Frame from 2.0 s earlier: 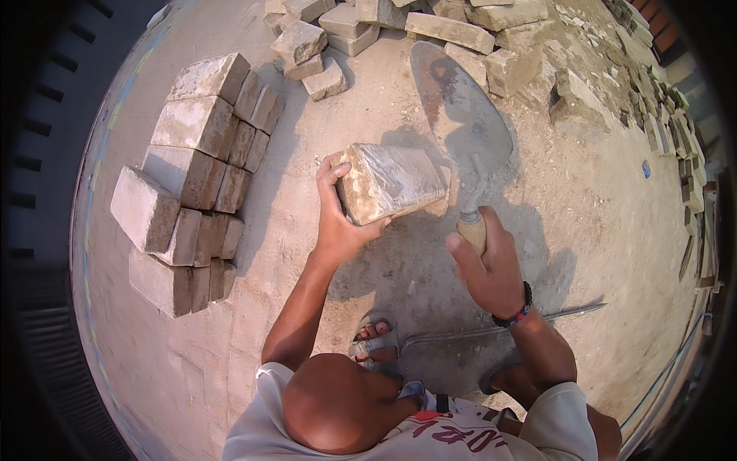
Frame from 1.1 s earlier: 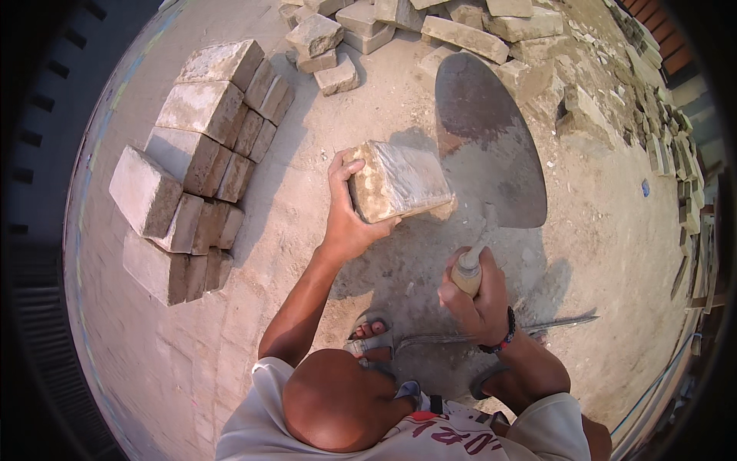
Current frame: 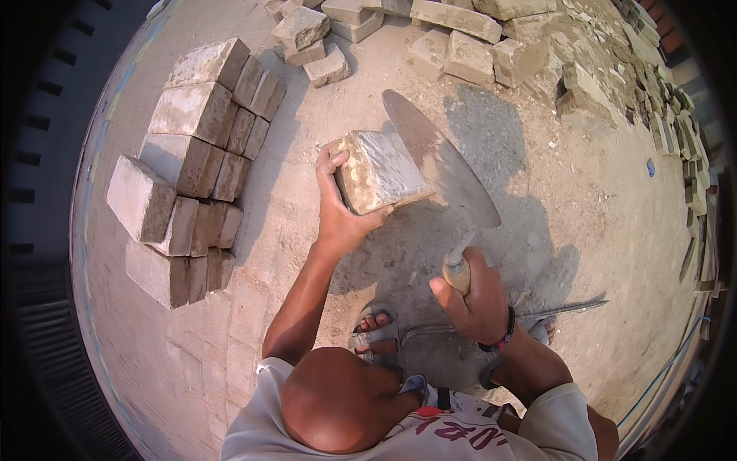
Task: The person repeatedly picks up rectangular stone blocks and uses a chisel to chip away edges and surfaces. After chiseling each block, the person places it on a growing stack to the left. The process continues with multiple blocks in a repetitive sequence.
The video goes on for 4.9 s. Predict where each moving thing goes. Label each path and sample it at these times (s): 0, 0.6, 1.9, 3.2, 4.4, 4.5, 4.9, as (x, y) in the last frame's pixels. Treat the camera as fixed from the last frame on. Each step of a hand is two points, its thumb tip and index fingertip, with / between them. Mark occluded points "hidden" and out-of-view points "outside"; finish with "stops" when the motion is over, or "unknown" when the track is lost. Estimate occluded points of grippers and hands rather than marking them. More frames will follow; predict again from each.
steel trowel with wooden handle: (449, 171) (438, 143) (419, 160) (457, 158) (478, 155) (464, 145) (409, 195)
pale rectangular stone block: (380, 172) (390, 172) (375, 178) (383, 181) (380, 188) (375, 192) (383, 211)
left hand: (392, 213)/(347, 154) (397, 210)/(354, 151) (388, 218)/(339, 165) (386, 222)/(336, 173) (342, 193)/(337, 185) (339, 202)/(336, 194) (361, 223)/(340, 206)
right hand: (433, 286)/(445, 258) (431, 243)/(444, 222) (418, 223)/(436, 205) (460, 220)/(474, 207) (481, 207)/(495, 201) (464, 216)/(479, 207) (465, 237)/(476, 223)

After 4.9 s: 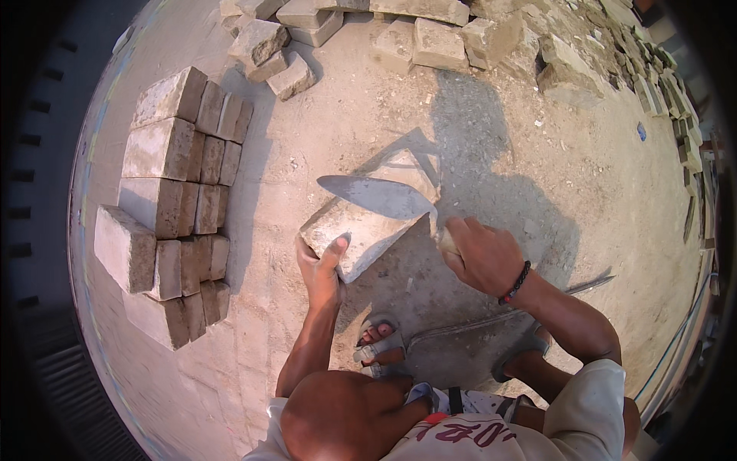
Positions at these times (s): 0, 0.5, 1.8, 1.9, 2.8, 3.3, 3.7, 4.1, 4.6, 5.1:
steel trowel with wooden handle: (391, 201) (478, 166) (449, 167) (454, 165) (471, 169) (424, 226) (481, 134) (438, 168) (434, 188) (411, 251)
pale rectangular stone block: (366, 221) (381, 217) (411, 232) (415, 230) (410, 221) (395, 216) (361, 200) (355, 205) (377, 191) (322, 226)
left hand: (344, 239)/(322, 223) (385, 251)/(336, 223) (420, 272)/(370, 238) (421, 270)/(373, 237) (419, 254)/(366, 219) (408, 250)/(349, 218) (324, 214)/(311, 204) (309, 214)/(306, 208) (379, 232)/(363, 171) (291, 217)/(321, 192)
right hand: (456, 237)/(467, 220) (496, 221)/(507, 208) (495, 247)/(510, 232) (494, 245)/(510, 230) (513, 242)/(531, 230) (488, 287)/(501, 265) (500, 214)/(509, 204) (454, 228)/(462, 221) (453, 248)/(462, 236) (446, 297)/(453, 268)

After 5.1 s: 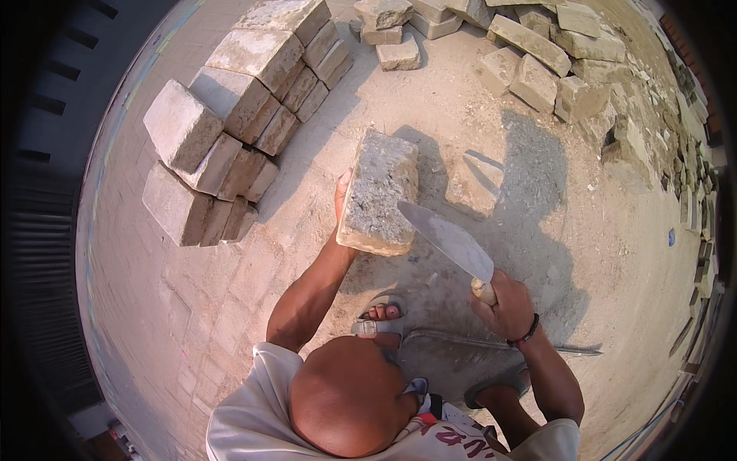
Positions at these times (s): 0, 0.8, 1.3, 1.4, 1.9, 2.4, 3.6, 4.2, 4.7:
steel trowel with wooden handle: (455, 244) (468, 195) (439, 200) (475, 208) (584, 248) (569, 328) (586, 281) (516, 174) (526, 177)
pale rectangular stone block: (379, 192) (184, 325) (146, 202) (149, 188) (176, 196) stops
dirt-crusted rectangular stone block: hidden hidden hidden hidden hidden hidden (584, 196) (493, 180) (489, 186)
left hand: (356, 172)/(391, 163) (172, 317)/(181, 307) (155, 180)/(140, 189) (175, 192)/(140, 178) (169, 208)/(134, 185) (566, 196)/(587, 154) (583, 198)/(581, 147) (485, 201)/(460, 155) (480, 218)/(453, 170)
right hand: (470, 297)/(485, 274) (486, 248)/(493, 229) (468, 251)/(474, 234) (492, 255)/(499, 240) (605, 290)/(611, 274) (561, 363)/(568, 346) (577, 330)/(580, 316) (538, 254)/(543, 231) (529, 242)/(534, 233)

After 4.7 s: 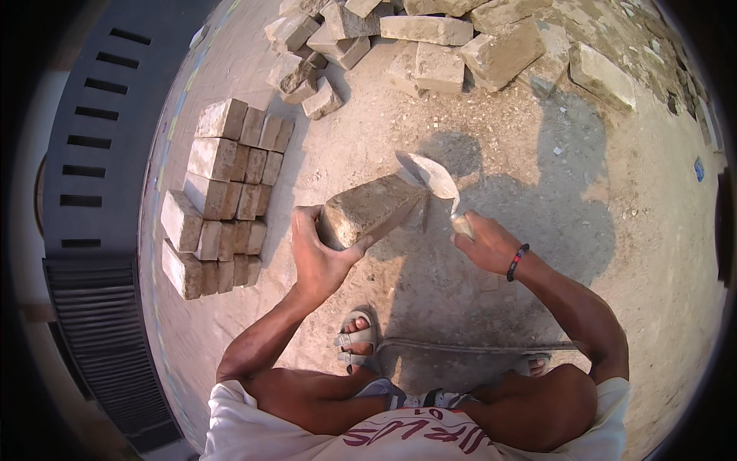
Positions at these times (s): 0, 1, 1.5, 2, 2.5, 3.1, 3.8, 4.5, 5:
steel trowel with wooden handle: (435, 179) (401, 209) (401, 204) (400, 177) (396, 211) (369, 213) (401, 220) (432, 136) (386, 209)
dirt-crusted rectangular stone block: (368, 211) (367, 226) (341, 238) (349, 246) (352, 247) (360, 235) (365, 230) (370, 197) (367, 203)
left hand: (366, 242)/(324, 212) (366, 259)/(321, 231) (328, 275)/(297, 253) (337, 284)/(311, 263) (344, 284)/(319, 265) (363, 256)/(335, 221) (369, 251)/(342, 221) (362, 229)/(324, 186) (353, 240)/(314, 204)
right hand: (454, 246)/(466, 232) (450, 259)/(458, 243) (436, 266)/(445, 248) (420, 263)/(432, 249) (416, 265)/(428, 253) (402, 275)/(417, 258) (420, 269)/(432, 260) (444, 259)/(459, 231) (424, 278)/(437, 260)

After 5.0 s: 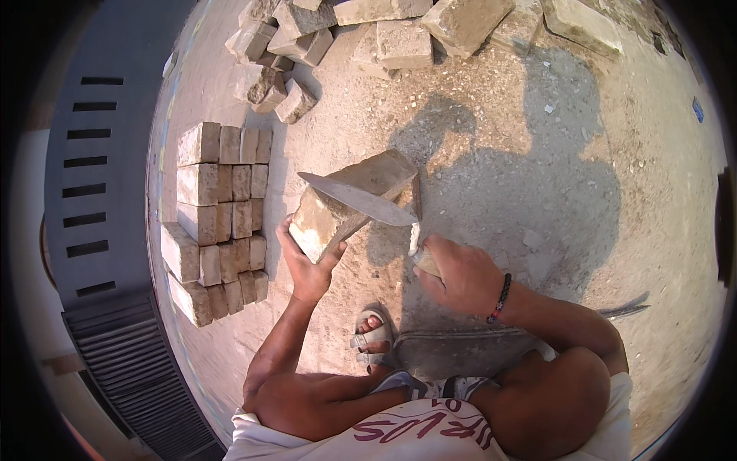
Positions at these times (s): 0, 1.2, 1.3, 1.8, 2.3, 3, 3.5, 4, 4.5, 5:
steel trowel with wooden handle: (371, 205) (381, 156) (337, 208) (364, 201) (393, 199) (380, 190) (368, 204) (420, 161) (439, 111) (386, 164)
dirt-crusted rectangular stone block: (351, 202) (338, 207) (341, 211) (337, 232) (352, 229) (352, 220) (349, 223) (315, 215) (354, 195) (350, 214)
left hand: (344, 242)/(297, 213) (334, 254)/(289, 219) (334, 257)/(291, 222) (338, 278)/(301, 258) (346, 272)/(318, 252) (356, 243)/(322, 216) (363, 241)/(315, 204) (319, 241)/(281, 199) (347, 234)/(305, 197) (341, 254)/(303, 217)
right hand: (423, 272)/(435, 249) (431, 219)/(436, 196) (419, 255)/(425, 231) (421, 245)/(427, 223) (418, 249)/(432, 235) (405, 243)/(420, 230) (410, 268)/(424, 252) (437, 240)/(447, 235) (442, 263)/(454, 226) (423, 234)/(436, 213)

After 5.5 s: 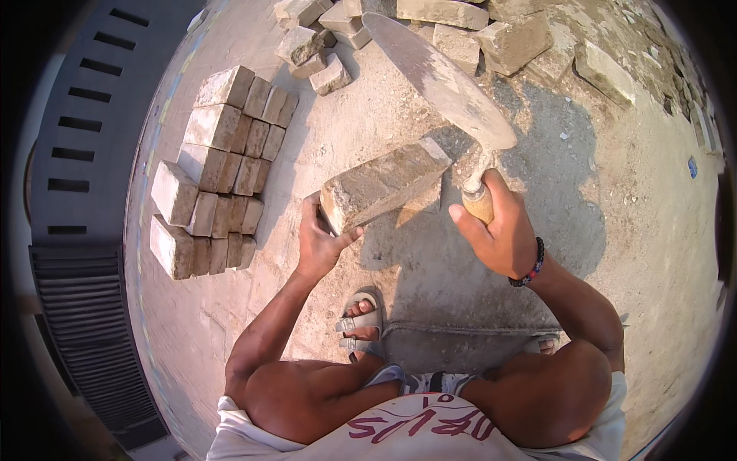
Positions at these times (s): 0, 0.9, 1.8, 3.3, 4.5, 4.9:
steel trowel with wooden handle: (451, 95) (455, 104) (424, 143) (435, 133) (415, 144) (434, 111)
left hand: (365, 229)/(333, 193) (379, 243)/(341, 205) stops
right hand: (451, 210)/(465, 188) (453, 202)/(464, 193) (452, 223)/(464, 208) (465, 211)/(478, 191) (457, 221)/(463, 196) (465, 204)/(478, 190)

